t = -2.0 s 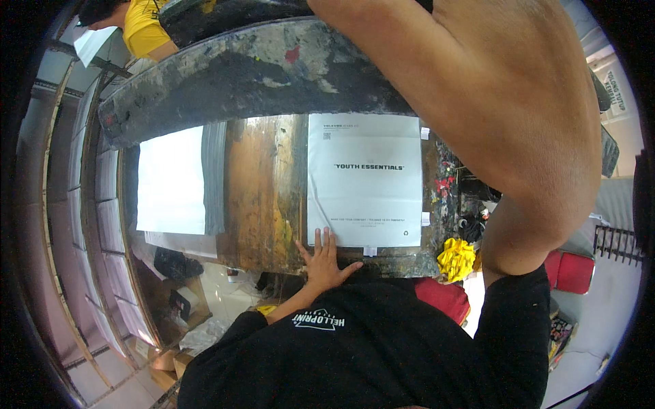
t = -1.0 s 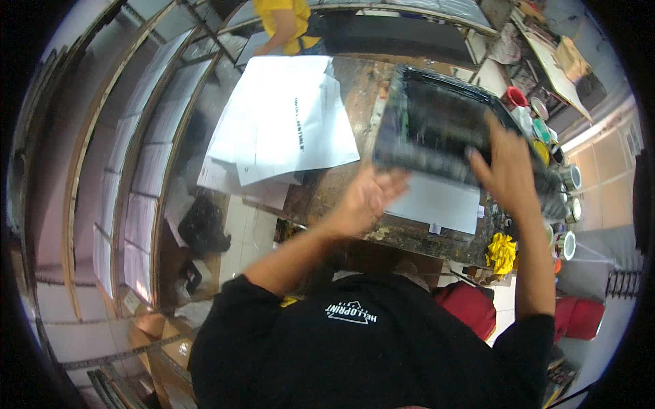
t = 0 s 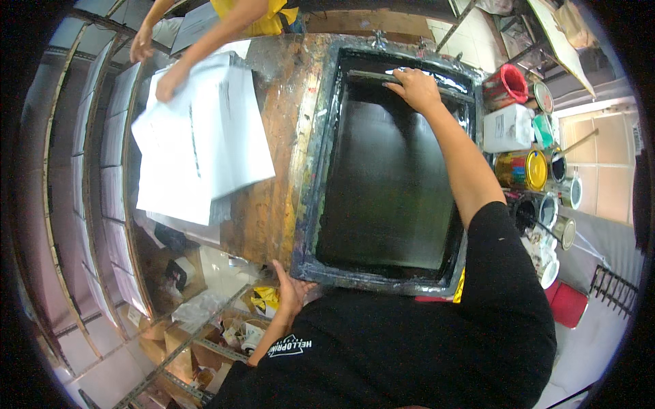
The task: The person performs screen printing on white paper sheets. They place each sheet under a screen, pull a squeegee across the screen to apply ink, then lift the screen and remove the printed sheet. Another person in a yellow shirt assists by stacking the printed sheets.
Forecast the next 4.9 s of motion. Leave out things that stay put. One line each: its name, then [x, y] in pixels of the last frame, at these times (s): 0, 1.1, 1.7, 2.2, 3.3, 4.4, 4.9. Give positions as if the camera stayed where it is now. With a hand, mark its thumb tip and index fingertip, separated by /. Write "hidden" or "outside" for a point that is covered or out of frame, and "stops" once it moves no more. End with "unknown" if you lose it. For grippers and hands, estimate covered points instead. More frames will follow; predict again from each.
ink-stained screen printing frame: [391, 169] [381, 249] [395, 108] [371, 231] [390, 171] [418, 248] [362, 104]
long dark squeegee: [409, 85] [519, 239] [534, 41] [414, 254] [403, 101] [504, 219] [494, 60]
white printed sheet: hidden [390, 193] [285, 184] [145, 226] [145, 226] hidden hidden
white printed sheet: hidden hidden [400, 208] [400, 208] hidden [387, 176] [307, 159]
left hand: [274, 259]/[303, 256] [366, 270]/[342, 230] [193, 195]/[185, 166] [251, 312]/[295, 257] [278, 261]/[303, 259] [368, 265]/[344, 227] [219, 204]/[208, 172]
right hand: [385, 85]/[396, 78] [509, 275]/[554, 240] [597, 110]/[592, 95] [403, 258]/[425, 218] [376, 108]/[389, 98] [482, 240]/[534, 219] [559, 132]/[571, 70]

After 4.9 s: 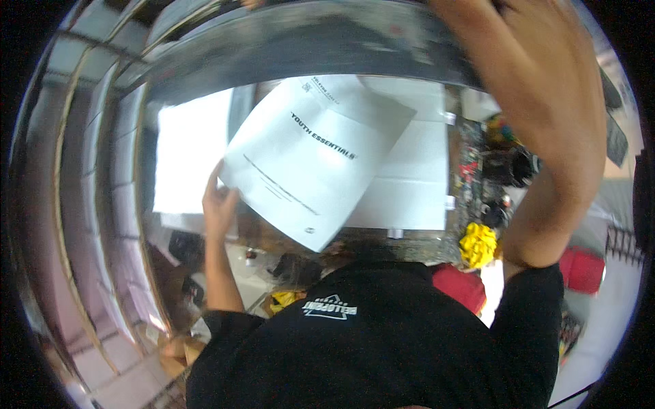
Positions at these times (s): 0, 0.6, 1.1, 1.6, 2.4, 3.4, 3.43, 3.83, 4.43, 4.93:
ink-stained screen printing frame: [348, 41] [351, 163] [394, 151] [391, 154] [395, 194] [358, 77] [355, 70] [377, 99] [389, 171] [392, 154]
long dark squeegee: [409, 4] [405, 179] [398, 215] [396, 70] [433, 201] [462, 120] [463, 116] [475, 68] [417, 214] [399, 192]
white printed sheet: [312, 155] [239, 140] [239, 140] [239, 140] hidden hidden hidden hidden hidden hidden
white printed sheet: [404, 174] [404, 174] [404, 174] [404, 174] [404, 174] [390, 159] [392, 160] [300, 181] [198, 192] [198, 192]
left hand: [235, 192]/[224, 164] [286, 280]/[326, 213] [305, 231]/[335, 236] [295, 249]/[322, 257] [236, 253]/[315, 221] [385, 237]/[366, 204] [385, 229]/[368, 197] [220, 191]/[216, 168] [272, 263]/[326, 232] [303, 233]/[327, 244]
right hand: [448, 18]/outside [427, 190]/[438, 140] [385, 227]/[384, 206] [372, 73]/[381, 67] [409, 209]/[429, 191] unknown

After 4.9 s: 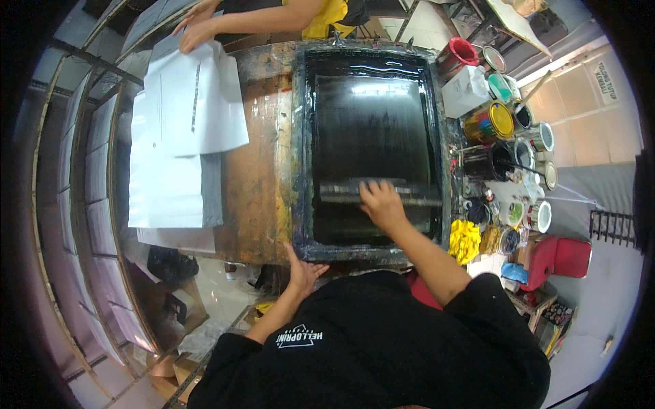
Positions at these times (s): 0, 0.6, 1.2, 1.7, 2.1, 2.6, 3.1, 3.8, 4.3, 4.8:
ink-stained screen printing frame: [370, 155] [370, 157] [377, 185] [379, 139] [389, 52] [387, 88] [384, 167] [371, 154] [372, 155] [379, 179]
long dark squeegee: [380, 193] [373, 99] [424, 191] [581, 185] [545, 125] [468, 51] [420, 186] [374, 151] [375, 91] [397, 248]
white printed sheet: [352, 333] [352, 333] [352, 333] [373, 172] [374, 157] [277, 168] [166, 184] [166, 184] hidden hidden
left hand: [283, 240]/[308, 251] [280, 256]/[306, 253] [219, 267]/[297, 222] [362, 249]/[338, 213] [367, 244]/[343, 209] [193, 189]/[185, 161] [232, 264]/[275, 205] [279, 243]/[306, 251] [274, 257]/[299, 257] [237, 261]/[298, 241]
right hand: [363, 205]/[363, 184] [349, 103]/[358, 94] [397, 203]/[421, 179] [430, 81]/[475, 95] [455, 6]/[485, 31] [439, 56]/[465, 41] [391, 193]/[410, 136] [356, 163]/[356, 142] [353, 95]/[362, 86] [379, 245]/[396, 227]

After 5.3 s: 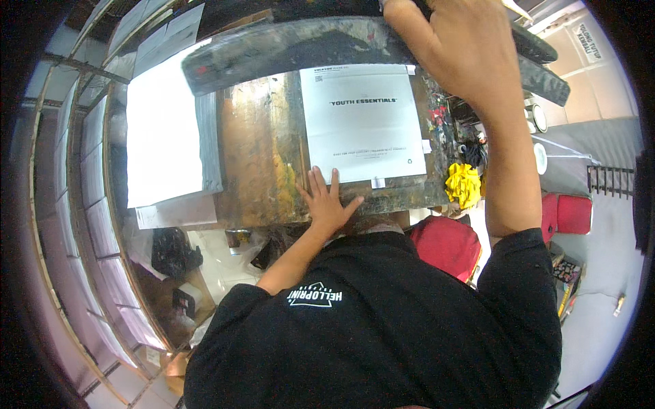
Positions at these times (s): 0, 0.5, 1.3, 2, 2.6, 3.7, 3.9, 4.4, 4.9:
ink-stained screen printing frame: [353, 39] outside [386, 70] [359, 111] [360, 118] [363, 20] outside outside [376, 82]
long dark squeegee: [414, 10] outside [433, 67] [372, 131] [359, 53] outside outside outside [419, 93]
white printed sheet: [363, 123] [372, 97] [194, 121] [194, 121] [194, 121] hidden hidden hidden hidden
white printed sheet: hidden [378, 146] [378, 146] hidden hidden [365, 119] [368, 106] [258, 125] [177, 146]
left hand: [361, 199]/[332, 168] [334, 153]/[318, 126] [234, 176]/[254, 116] [285, 201]/[306, 219] [280, 216]/[305, 213] [366, 200]/[330, 171] [368, 180]/[339, 152] [169, 167]/[161, 147] [247, 193]/[279, 138]
right hand: [393, 2]/[422, 2] outside [386, 65]/[404, 22] [358, 144]/[353, 122] [337, 58]/[345, 49] outside outside outside [386, 97]/[402, 47]

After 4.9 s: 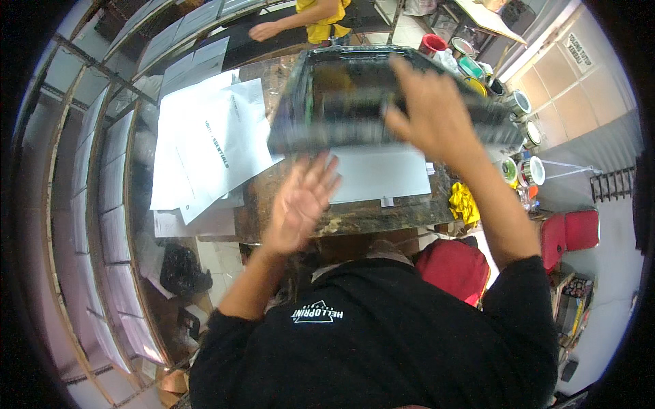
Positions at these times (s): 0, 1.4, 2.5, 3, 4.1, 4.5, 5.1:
ink-stained screen printing frame: [381, 100] [371, 134] [356, 8] [350, 20] [373, 138] [367, 140] [368, 133]
long dark squeegee: [414, 107] [382, 131] outside outside [379, 152] [366, 63] [392, 184]
white printed sheet: [379, 174] hidden [377, 135] [244, 160] [210, 140] [210, 140] hidden
left hand: [275, 188]/[302, 151] [298, 225]/[321, 233] [376, 180]/[356, 153] [169, 185]/[161, 163] [304, 218]/[326, 232] [305, 231]/[329, 234] [296, 212]/[330, 206]
right hand: [389, 112]/[400, 73] [363, 138]/[370, 126] outside outside [368, 165]/[364, 145] [351, 69]/[356, 65] [384, 183]/[392, 167]

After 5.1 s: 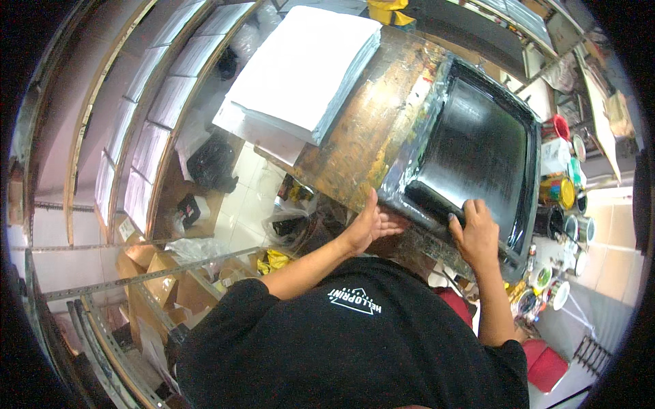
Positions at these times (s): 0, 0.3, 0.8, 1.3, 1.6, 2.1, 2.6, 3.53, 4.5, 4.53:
ink-stained screen printing frame: [471, 164] [505, 139] [537, 77] [553, 62] [542, 91] [478, 166] [457, 166] [488, 162] [553, 62] [554, 63]
long dark squeegee: [461, 220] [532, 154] [572, 77] [579, 63] [571, 89] [452, 230] [470, 153] [475, 221] [572, 59] [572, 58]
white printed sheet: [507, 133] [507, 133] [469, 165] [399, 126] [301, 88] [326, 78] [326, 78] hidden hidden hidden
white printed sheet: hidden hidden hidden [487, 160] [487, 160] hidden hidden hidden [468, 165] [454, 162]
left hand: [368, 187]/[395, 200] [413, 181]/[439, 156] [429, 233]/[417, 193] [303, 108]/[306, 83] [245, 69]/[239, 56] [364, 186]/[387, 208] [359, 198]/[363, 221] [347, 177]/[395, 195] [417, 177]/[415, 151] [401, 165]/[398, 142]
right hand: [454, 215]/[470, 206] [515, 152]/[531, 146] [559, 52]/[576, 87] [571, 49]/[582, 81] [560, 76]/[572, 78] [433, 226]/[444, 216] [452, 153]/[462, 140] [460, 214]/[477, 207] [574, 60]/[585, 88] [574, 61]/[585, 88]

